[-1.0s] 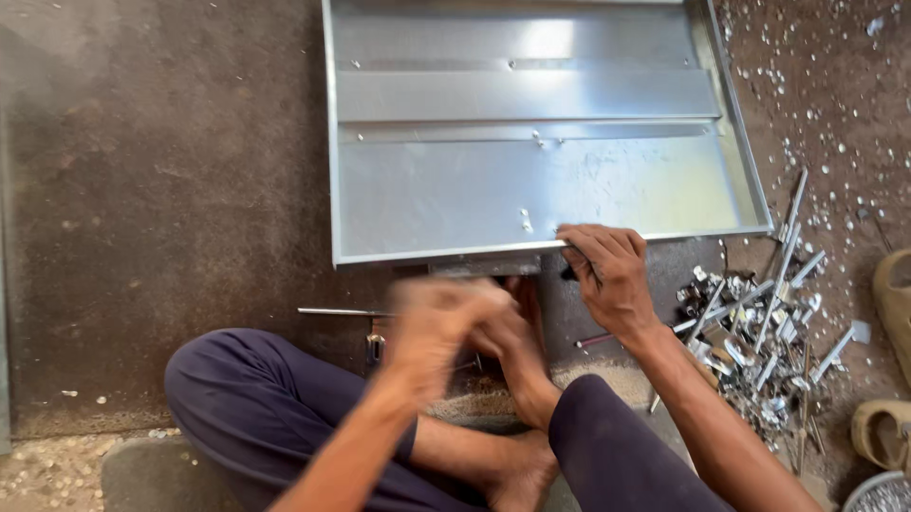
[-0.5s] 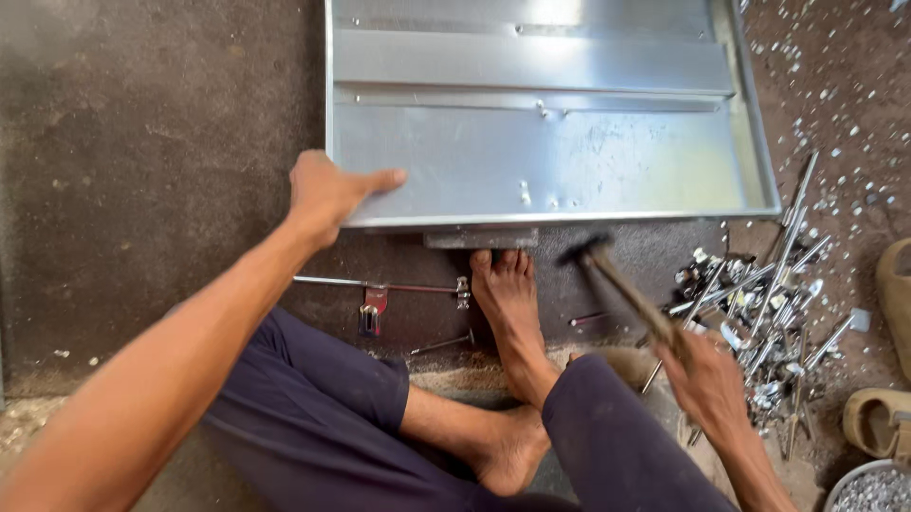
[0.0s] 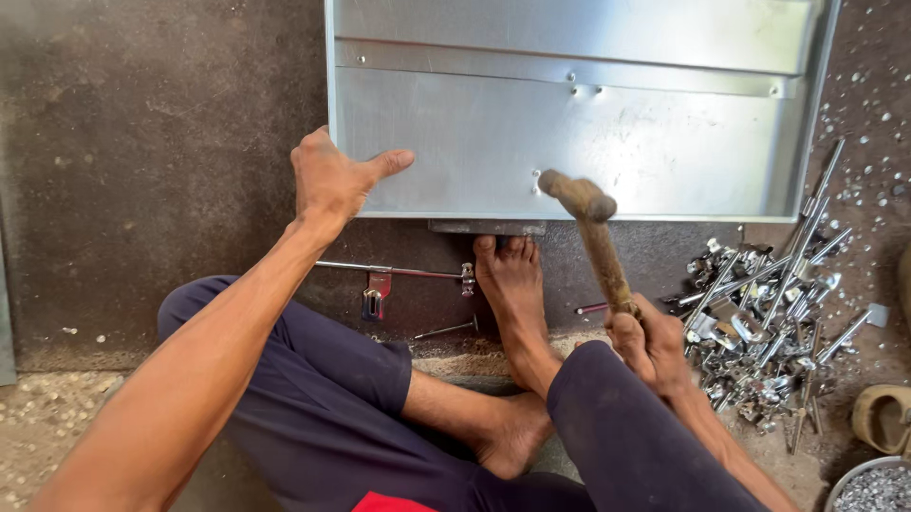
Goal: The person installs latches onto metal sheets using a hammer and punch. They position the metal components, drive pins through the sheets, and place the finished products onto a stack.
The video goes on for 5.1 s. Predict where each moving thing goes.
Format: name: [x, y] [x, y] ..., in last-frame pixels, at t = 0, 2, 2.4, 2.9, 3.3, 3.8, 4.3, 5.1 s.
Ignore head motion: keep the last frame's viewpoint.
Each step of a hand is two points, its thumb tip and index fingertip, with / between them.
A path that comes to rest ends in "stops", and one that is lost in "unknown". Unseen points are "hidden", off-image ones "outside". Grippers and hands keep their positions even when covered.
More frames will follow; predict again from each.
sheet metal tray panel: [569, 78] outside [427, 57] [526, 59] [546, 64] [559, 74] [527, 139] [527, 139]
wooden-handled hammer: [605, 259] [706, 322] stops
steel sliding bolt latch: [379, 273] [379, 273] [379, 273] [374, 260] [366, 251] [357, 243] [292, 215] [520, 167]
left hand: [408, 162]/[369, 150] outside outside/[237, 8] [470, 283]/[472, 266] [437, 267]/[445, 234] [411, 255]/[425, 224] [338, 190]/[336, 174] [571, 189]/[574, 184]
right hand: [613, 312]/[606, 322] [589, 308]/[587, 289] [543, 378]/[528, 310] [668, 310]/[636, 239] [656, 295]/[630, 230] [630, 293]/[612, 256] [716, 197]/[711, 195] [700, 171]/[706, 159]

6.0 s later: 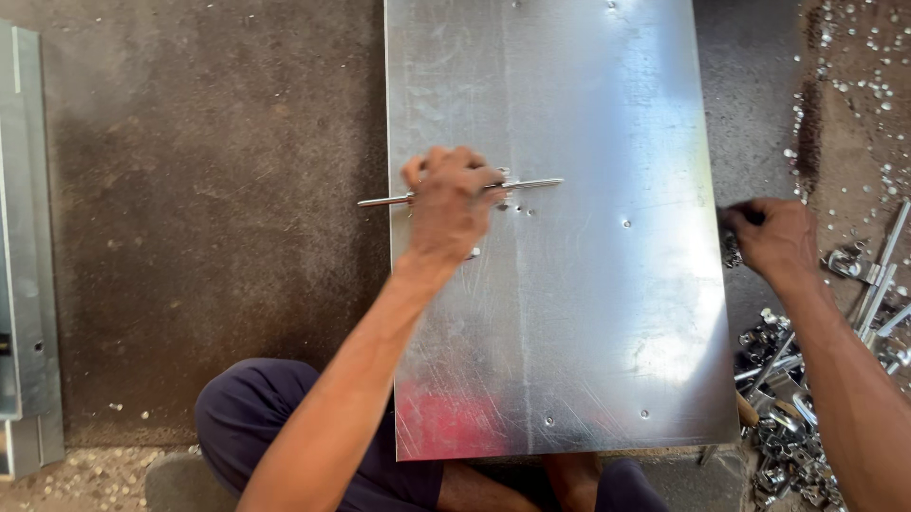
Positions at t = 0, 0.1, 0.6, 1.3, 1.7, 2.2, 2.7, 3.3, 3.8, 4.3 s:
sheet metal tray panel: [552, 206] [552, 206] [552, 206] [552, 206] [552, 206] [552, 206] [593, 244] [636, 186] [523, 201] [492, 130]
steel sliding bolt latch: [458, 192] [456, 195] [451, 192] [446, 201] [451, 202] [456, 211] [582, 198] [694, 470] [581, 422] [548, 305]
left hand: [507, 193]/[510, 185] [504, 197]/[506, 187] [505, 198]/[506, 186] [506, 204]/[511, 191] [507, 202]/[515, 190] [431, 219]/[413, 201] [520, 441]/[485, 209] [565, 455]/[598, 442] [487, 315]/[501, 308] [477, 194]/[503, 182]
right hand: [733, 211]/[731, 204] [724, 181]/[722, 173] [516, 178]/[518, 179] [533, 195]/[525, 189] [525, 204]/[552, 174] [526, 210]/[523, 184] [647, 181]/[641, 135] [479, 299]/[482, 260] [511, 331]/[528, 282] [501, 321]/[535, 253]

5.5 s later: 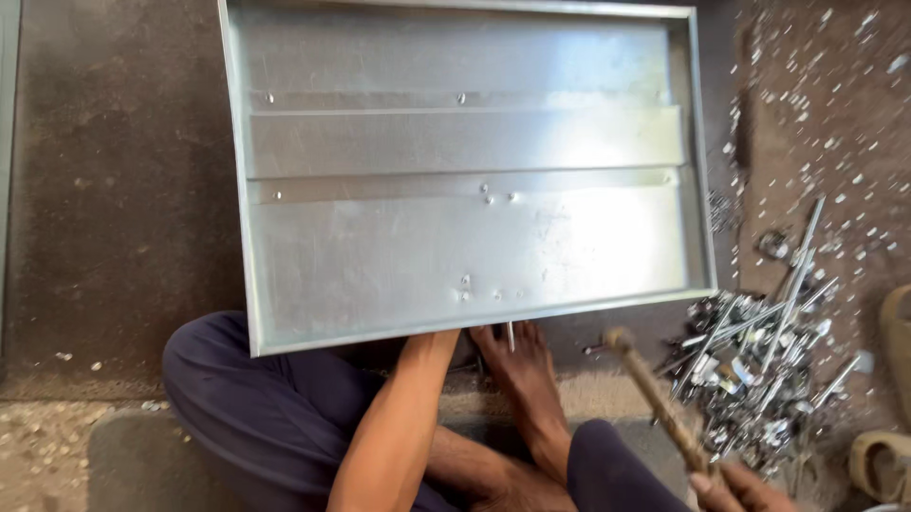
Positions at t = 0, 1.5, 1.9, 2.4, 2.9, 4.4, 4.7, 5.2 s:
sheet metal tray panel: [473, 171] [478, 172] [510, 179] [526, 160] [534, 156] [531, 146] [544, 156] outside
wooden-handled hammer: [662, 405] [557, 264] [699, 224] [698, 215] [676, 224] [604, 336] [614, 335] [596, 297]
steel sliding bolt latch: [510, 336] [511, 333] [551, 342] [549, 327] [550, 331] [550, 331] [574, 345] outside
left hand: [448, 228]/[476, 223] [453, 227]/[485, 227] [472, 234]/[507, 237] [480, 237]/[515, 241] [554, 351]/[560, 275] [486, 291]/[542, 238] [482, 273]/[493, 265] unknown
right hand: [692, 454]/[697, 451] [603, 329]/[605, 346] [647, 315]/[663, 304] [650, 297]/[668, 291] [636, 299]/[659, 298] [624, 400]/[621, 409] [646, 374]/[672, 367] outside

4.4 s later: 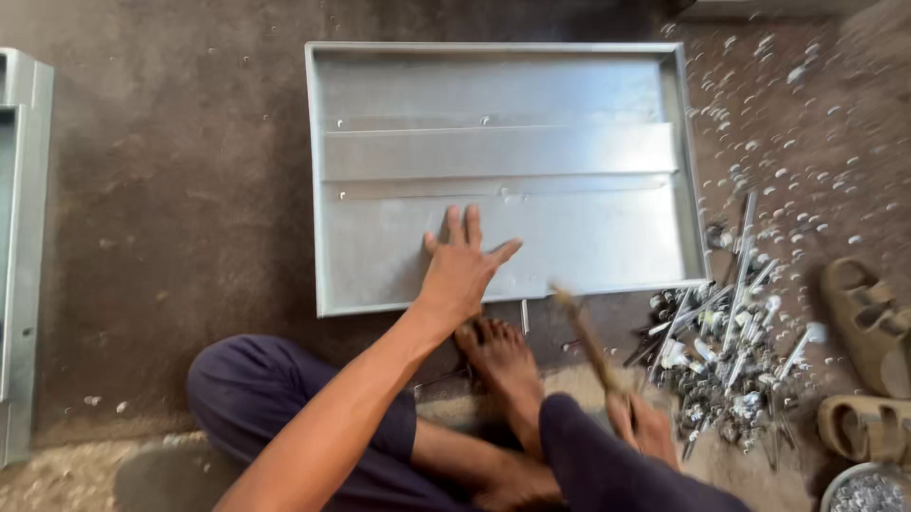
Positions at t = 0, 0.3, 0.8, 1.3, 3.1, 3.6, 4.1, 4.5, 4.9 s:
sheet metal tray panel: [501, 178] [508, 182] outside outside outside stops
sheet metal tray panel: hidden hidden hidden hidden outside outside outside [509, 122] [452, 90]
wooden-handled hammer: [594, 348] [598, 342] [578, 309] stops
steel sliding bolt latch: [524, 316] [546, 329] outside hidden hidden hidden hidden hidden hidden
left hand: [477, 307]/[521, 257] [471, 288]/[480, 279] unknown
right hand: [618, 406]/[617, 418] [630, 374]/[653, 366] outside outside outside outside outside [580, 170]/[581, 147] [473, 191]/[493, 155]

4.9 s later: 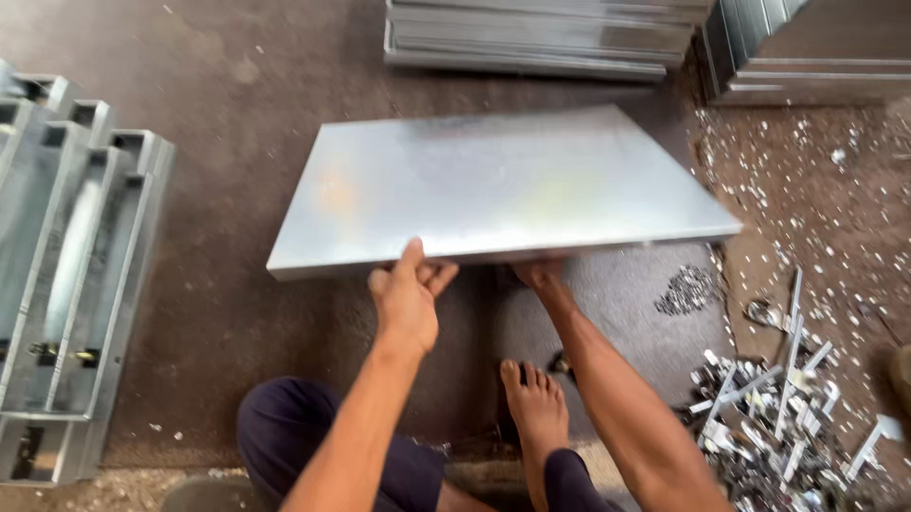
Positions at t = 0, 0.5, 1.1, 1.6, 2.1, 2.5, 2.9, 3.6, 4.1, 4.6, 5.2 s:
sheet metal tray panel: [491, 185] [505, 235] [512, 235] [533, 233] stops
wooden-handled hammer: [567, 370] [567, 370] [567, 370] [567, 370] [676, 350] [720, 407] [737, 425] [722, 467] [723, 478] stops
small steel guide bracket: hidden hidden hidden hidden hidden hidden hidden hidden [660, 420] [531, 298] [520, 281]
left hand: [417, 249]/[423, 253] [440, 325]/[432, 312] [459, 335]/[450, 341] [699, 418]/[700, 420] [727, 395]/[740, 395] [640, 371]/[657, 364] [633, 366]/[649, 357] [690, 394]/[692, 385] [664, 405]/[667, 404] [540, 294]/[526, 265] [532, 278]/[534, 272]
right hand: [508, 272]/[527, 240] [611, 346]/[622, 343] [695, 396]/[703, 388] [722, 456]/[719, 448] [651, 434]/[664, 416] [696, 476]/[702, 461] [703, 492]/[709, 475] outside [706, 430]/[712, 417] [685, 387]/[687, 378] [676, 323]/[657, 328]

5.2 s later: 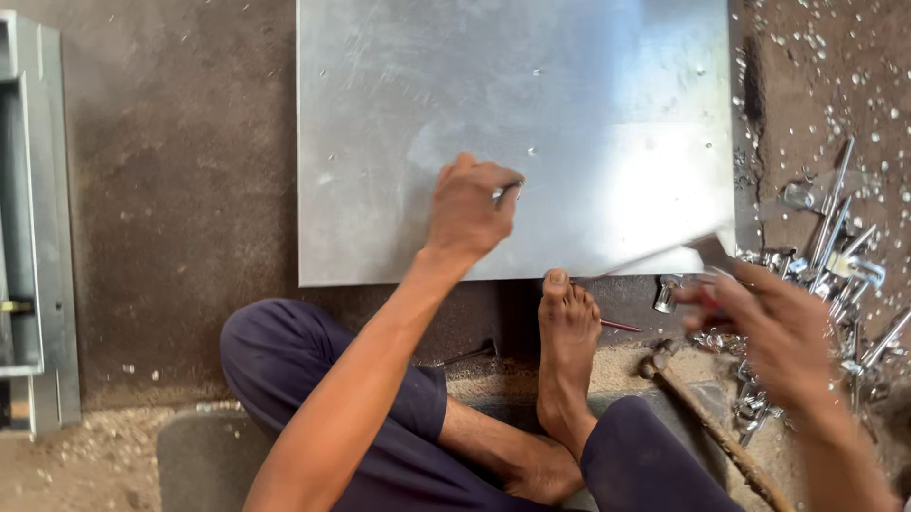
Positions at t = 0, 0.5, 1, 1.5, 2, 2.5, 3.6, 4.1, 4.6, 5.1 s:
sheet metal tray panel: [512, 131] [512, 131] [512, 131] [512, 131] [512, 131] [512, 131] [512, 131] [512, 131] [511, 130] [492, 122]
steel sliding bolt latch: [707, 252] [625, 212] [501, 330] [501, 342] [555, 255] [547, 225] [508, 238] [514, 233] [502, 223] [502, 223]
small steel guide bracket: [501, 192] [522, 225] [507, 397] [512, 405] [504, 315] [483, 254] [494, 313] [508, 258] [491, 246] [491, 246]
small steel guide bracket: hidden hidden [454, 198] [485, 235] [556, 235] [561, 212] [506, 218] [512, 214] [506, 199] [506, 199]
small steel latch staple: [501, 199] [488, 185] [488, 185] [488, 185] [485, 187] [553, 276] [545, 250] [552, 248] [538, 238] [538, 238]
left hand: [517, 188]/[519, 178] [515, 193]/[517, 191] [460, 209]/[468, 191] [471, 234]/[481, 212] [487, 202]/[486, 169] [535, 276]/[550, 268] [502, 285]/[493, 266] [507, 249]/[502, 226] [317, 179]/[314, 216] [295, 191]/[298, 224]
right hand: [705, 259]/[675, 258] [632, 249]/[612, 244] [529, 326]/[520, 337] [526, 333]/[524, 350] [589, 275]/[565, 280] [571, 247]/[553, 245] [545, 235]/[534, 227] [547, 233]/[535, 224] [661, 196]/[712, 169] [657, 187]/[669, 175]

